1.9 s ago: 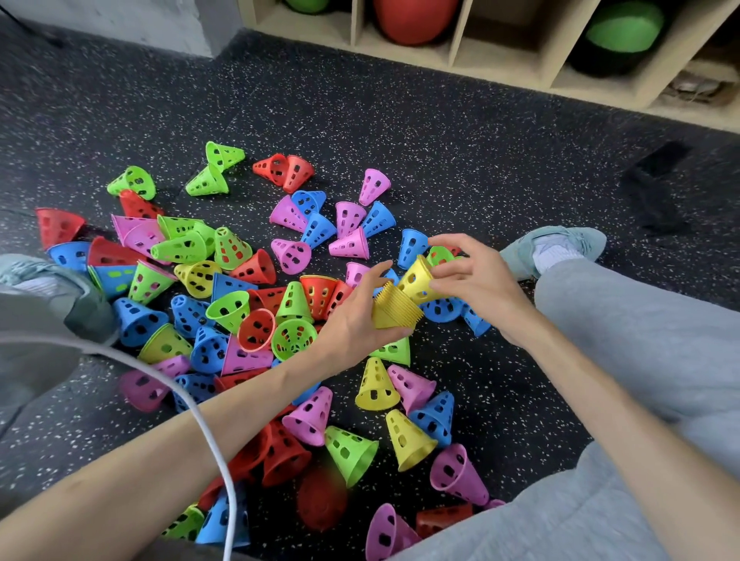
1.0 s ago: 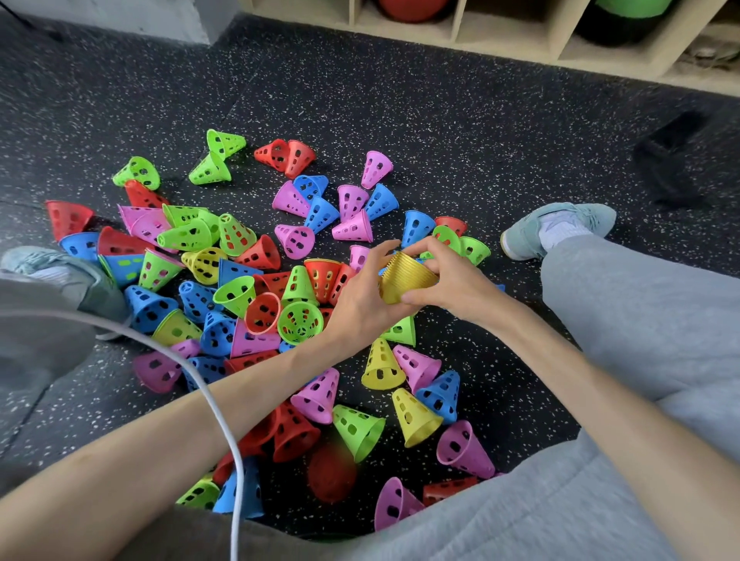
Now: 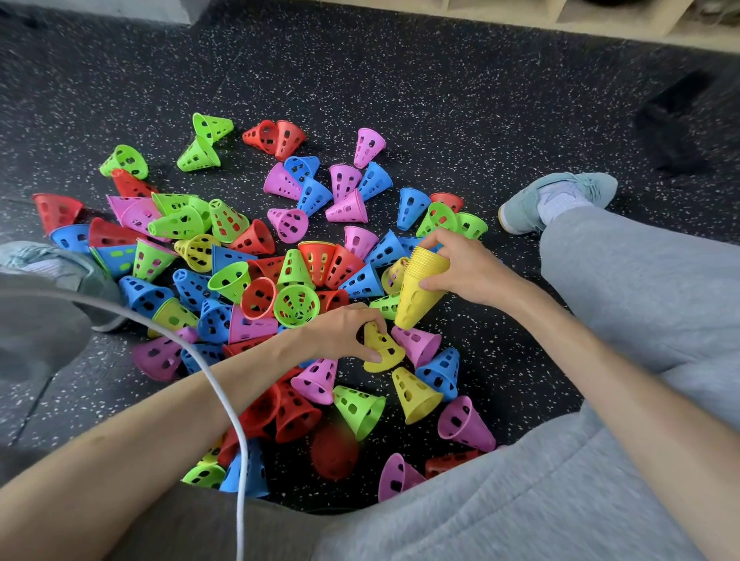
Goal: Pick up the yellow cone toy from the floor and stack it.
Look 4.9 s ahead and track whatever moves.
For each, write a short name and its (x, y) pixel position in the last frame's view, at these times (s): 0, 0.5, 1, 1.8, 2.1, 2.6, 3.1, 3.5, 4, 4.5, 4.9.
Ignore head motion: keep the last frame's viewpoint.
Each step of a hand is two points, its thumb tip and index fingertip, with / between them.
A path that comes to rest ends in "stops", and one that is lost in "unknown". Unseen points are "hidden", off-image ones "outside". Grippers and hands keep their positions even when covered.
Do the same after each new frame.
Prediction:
stack of yellow cones: (421, 286) (421, 284) (427, 258) (429, 245) (441, 248) (445, 259) (445, 257) (453, 228) (423, 227) (356, 202) (272, 194)
yellow perforated cone: (382, 349) (373, 352) (379, 294) (402, 265) hidden hidden hidden hidden hidden hidden hidden
yellow perforated cone: (414, 394) (414, 394) (414, 394) (414, 394) (414, 394) (415, 396) (416, 394) (411, 296) (397, 248) (336, 218) hidden
left hand: (381, 360)/(384, 334) (377, 363)/(381, 334) (389, 281)/(379, 273) (407, 253)/(401, 236) (409, 281)/(406, 267) (414, 407)/(425, 371) (415, 405)/(426, 377) (407, 298)/(405, 277) (390, 237)/(388, 231) (334, 218)/(327, 203) (229, 218)/(227, 208)
right hand: (419, 286)/(420, 252) (418, 285)/(419, 250) (428, 258)/(437, 223) (426, 257)/(440, 222) (437, 253)/(454, 217) (447, 257)/(465, 220) (448, 256)/(463, 220) (454, 231)/(476, 198) (422, 238)/(436, 197) (352, 215)/(364, 176) (268, 201)/(284, 163)

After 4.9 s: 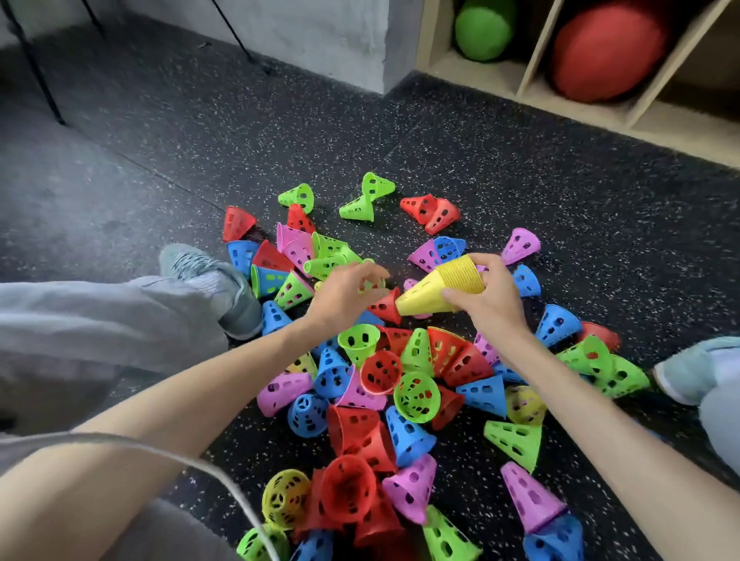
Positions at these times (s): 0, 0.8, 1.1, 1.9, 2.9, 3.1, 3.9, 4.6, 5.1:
stack of yellow cones: (442, 287) (432, 299) (430, 297) (458, 294) (452, 326) (465, 340) (479, 374) (488, 375) (486, 373)
yellow perforated cone: (336, 301) (336, 298) (342, 289) (427, 299) hidden hidden hidden hidden hidden
yellow perforated cone: (525, 405) (525, 405) (525, 405) (525, 405) (525, 405) (525, 405) (534, 404) (523, 345) (518, 347)
left hand: (387, 290)/(387, 279) (329, 303)/(326, 303) (335, 295)/(331, 296) (441, 319)/(428, 295) (464, 358)/(464, 287) (477, 370)/(477, 303) (486, 407)/(488, 340) (502, 408)/(493, 340) (494, 406)/(491, 338)
right hand: (437, 294)/(462, 260) (429, 306)/(450, 275) (428, 305)/(452, 274) (455, 299)/(479, 270) (464, 324)/(465, 296) (484, 338)/(480, 315) (548, 392)/(545, 376) (545, 345)/(549, 333) (529, 358)/(532, 352)

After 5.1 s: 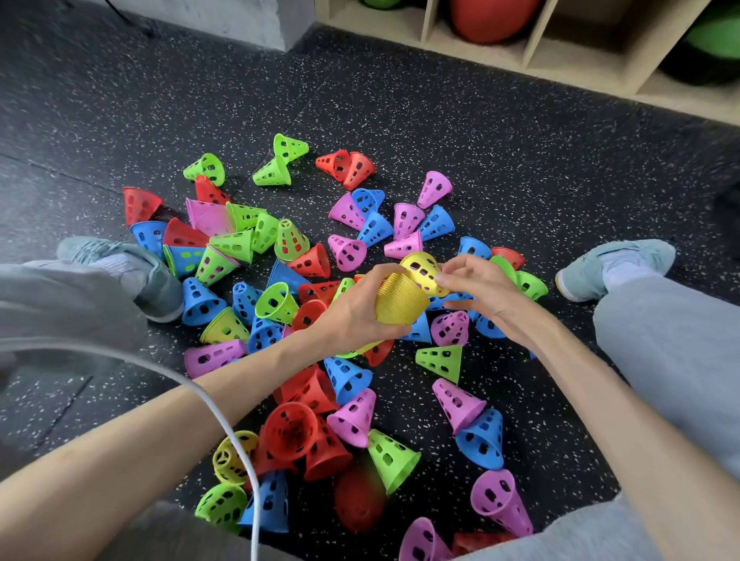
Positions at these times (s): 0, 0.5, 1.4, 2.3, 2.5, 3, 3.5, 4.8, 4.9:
stack of yellow cones: (400, 302) (401, 306) (397, 288) (301, 238) (293, 244) (303, 257) (304, 263) (308, 237) (311, 235)
yellow perforated cone: (424, 273) (444, 275) hidden hidden hidden hidden hidden hidden hidden
yellow perforated cone: (224, 329) (224, 329) (224, 329) (224, 329) (224, 329) (221, 325) (208, 337) (242, 233) (251, 246)
left hand: (410, 328)/(401, 270) (411, 337)/(405, 276) (412, 318)/(390, 252) (222, 290)/(220, 281) (214, 317)/(209, 313) (215, 316)/(213, 308) (208, 350)/(223, 313) (244, 239)/(235, 248) (264, 244)/(237, 241)
right hand: (432, 279)/(437, 275) (451, 271)/(449, 272) (392, 309)/(394, 279) (293, 245)/(311, 219) (286, 251)/(301, 227) (297, 262)/(312, 238) (295, 268)/(311, 242) (304, 239)/(335, 213) (307, 237)/(335, 217)

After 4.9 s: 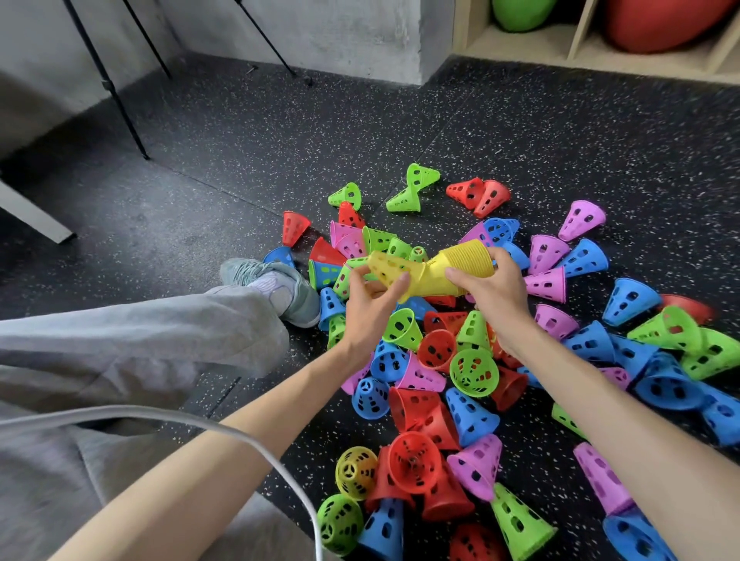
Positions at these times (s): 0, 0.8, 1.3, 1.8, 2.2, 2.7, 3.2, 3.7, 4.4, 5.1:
stack of yellow cones: (452, 267) (440, 276) (471, 286) (479, 314) (469, 324) (500, 294) (517, 288) (524, 278) (499, 264) (458, 269)
yellow perforated cone: (394, 273) (413, 288) hidden hidden hidden hidden hidden hidden hidden hidden
yellow perforated cone: (357, 472) (357, 472) (357, 472) (357, 472) (356, 469) (399, 331) (470, 295) hidden hidden hidden
left hand: (409, 273)/(380, 266) (429, 297)/(403, 278) (433, 350)/(429, 324) (379, 461)/(382, 426) (361, 474)/(373, 445) (377, 324)/(379, 310) (453, 315)/(440, 299) (512, 315)/(496, 251) (521, 289)/(495, 234) (487, 283)/(445, 242)
right hand: (450, 269)/(477, 249) (433, 282)/(463, 254) (465, 293)/(495, 259) (475, 324)/(491, 298) (463, 332)/(480, 303) (494, 298)/(525, 273) (514, 286)/(531, 274) (533, 274)/(539, 260) (524, 245)/(521, 239) (513, 317)/(502, 311)

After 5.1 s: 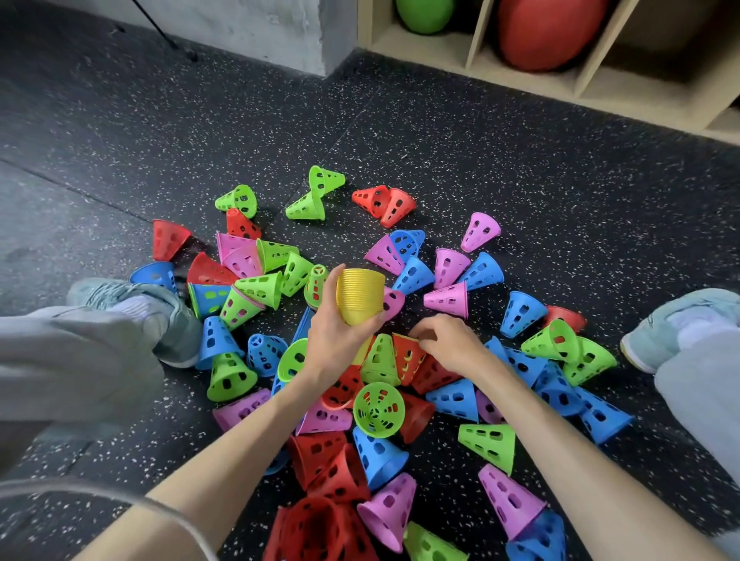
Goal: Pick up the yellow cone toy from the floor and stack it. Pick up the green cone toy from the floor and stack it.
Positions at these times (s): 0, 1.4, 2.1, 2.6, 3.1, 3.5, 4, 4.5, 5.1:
stack of yellow cones: (360, 296) (400, 342) (404, 338) (451, 345) (581, 432) (694, 495) (679, 472) (714, 490) (721, 551)
yellow perforated cone: (407, 339) (409, 292) hidden hidden hidden hidden hidden hidden hidden
left hand: (389, 312)/(344, 265) (419, 351)/(387, 277) (424, 339)/(376, 266) (447, 333)/(402, 261) (515, 386)/(505, 332) (571, 459)/(567, 415) (559, 433)/(551, 398) (585, 433)/(575, 399) (569, 463)/(573, 426)
right hand: (419, 341)/(408, 334) (426, 288)/(421, 291) (397, 317)/(412, 288) (428, 318)/(454, 288) (533, 353)/(553, 318) (592, 428)/(600, 410) (577, 444)/(579, 419) (605, 421)/(593, 407) (603, 447)/(595, 421)

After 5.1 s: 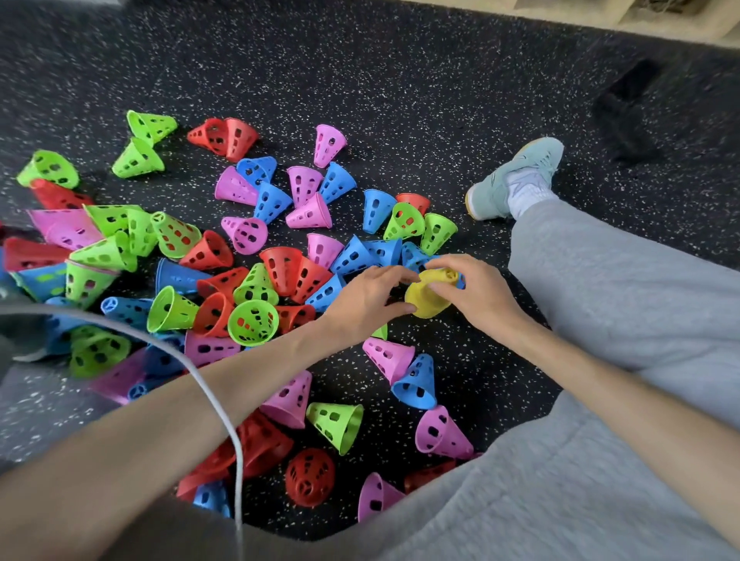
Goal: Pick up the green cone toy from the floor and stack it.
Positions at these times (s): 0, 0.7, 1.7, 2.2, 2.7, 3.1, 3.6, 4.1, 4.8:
green perforated cone: (336, 423) (336, 423) (342, 423) (338, 411) (343, 348) (335, 291) (358, 257) (377, 230) (367, 244)
green perforated cone: (380, 331) (380, 331) (365, 318) (361, 310) (369, 277) (355, 273) (370, 245) hidden hidden
left hand: (413, 306)/(413, 278) (355, 334)/(355, 320) (338, 447)/(359, 391) (340, 429)/(345, 383) (351, 369)/(328, 346) (353, 305)/(329, 277) (382, 266)/(360, 215) (391, 242)/(367, 201) (382, 249)/(357, 219)
right hand: (431, 285)/(424, 267) (409, 369)/(397, 364) (369, 315)/(362, 316) (369, 304)/(357, 309) (382, 271)/(371, 254) (367, 276)/(356, 265) (388, 246)/(369, 235) (445, 204)/(427, 195) (450, 213)/(438, 202)

